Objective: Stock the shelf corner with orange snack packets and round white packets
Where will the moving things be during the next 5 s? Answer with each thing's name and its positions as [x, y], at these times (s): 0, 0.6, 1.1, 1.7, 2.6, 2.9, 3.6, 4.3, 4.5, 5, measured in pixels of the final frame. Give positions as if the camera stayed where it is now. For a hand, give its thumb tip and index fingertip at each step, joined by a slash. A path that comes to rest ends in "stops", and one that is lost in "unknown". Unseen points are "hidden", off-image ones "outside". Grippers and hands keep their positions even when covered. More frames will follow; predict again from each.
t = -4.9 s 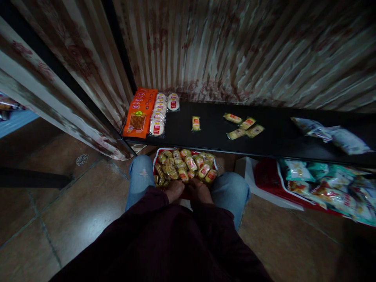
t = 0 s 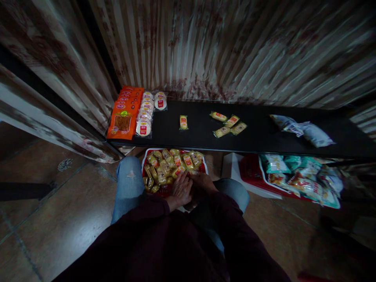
round white packet with red label: hidden hidden [195, 176] [198, 173] [170, 167] [171, 166] [169, 167] [181, 161] [180, 163] [178, 165]
round white packet with red label: hidden hidden hidden hidden [168, 193] [169, 190] [167, 186] [166, 181] stops
left hand: [191, 194]/[193, 183] [190, 188]/[192, 186] [192, 190]/[195, 189] [195, 187]/[198, 185] [171, 181]/[174, 173] [172, 180]/[174, 171] [170, 181]/[169, 169] [173, 194]/[176, 182] [170, 191]/[175, 180] [161, 175]/[164, 169]

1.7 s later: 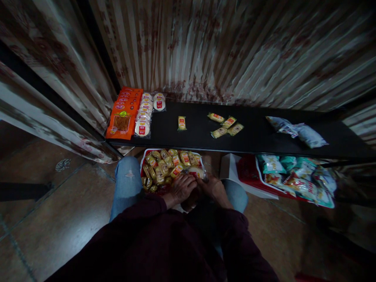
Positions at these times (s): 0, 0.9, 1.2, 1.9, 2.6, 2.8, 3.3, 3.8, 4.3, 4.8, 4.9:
round white packet with red label: [196, 173] [169, 167] [170, 165] [168, 167] [179, 161] [179, 162] [176, 165] [172, 166] [171, 160] stops
round white packet with red label: hidden [166, 189] [167, 187] [165, 183] [164, 177] stops
left hand: [194, 186]/[197, 185] [169, 180]/[172, 173] [170, 180]/[173, 171] [169, 180]/[167, 169] [172, 193]/[175, 182] [168, 191]/[173, 180] [160, 174]/[163, 168] [166, 163]/[166, 159] [164, 159]/[163, 156] [171, 163]/[172, 156] [171, 163]/[172, 156]
right hand: [198, 178]/[203, 177] [173, 170]/[174, 167] [176, 171]/[183, 161] [175, 170]/[174, 166] [191, 159]/[190, 158] [190, 161]/[189, 159] [186, 159]/[185, 159] [180, 159]/[180, 158] [178, 162]/[177, 158] stops

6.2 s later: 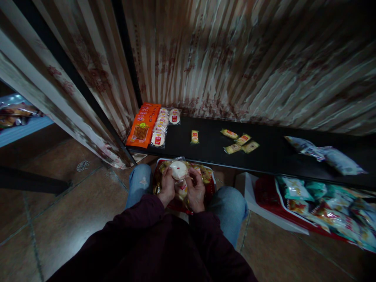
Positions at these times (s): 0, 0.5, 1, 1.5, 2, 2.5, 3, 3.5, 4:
round white packet with red label: [179, 169] [179, 170] [181, 169] [183, 167] [184, 165] [182, 157] [179, 146] [179, 136] [179, 130]
right hand: [187, 175]/[189, 170] [189, 177]/[186, 171] [188, 178]/[184, 171] [182, 177]/[185, 167] [190, 171]/[187, 167] [187, 162]/[189, 157] [184, 150]/[186, 146] [184, 141]/[185, 137] [184, 134]/[185, 131]

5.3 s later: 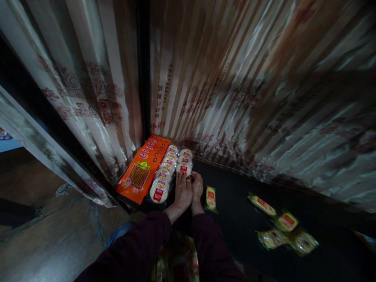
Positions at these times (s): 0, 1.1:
left hand: [188, 181]/[186, 174] [148, 160]/[146, 152]
right hand: [190, 177]/[191, 173] [167, 162]/[164, 159]

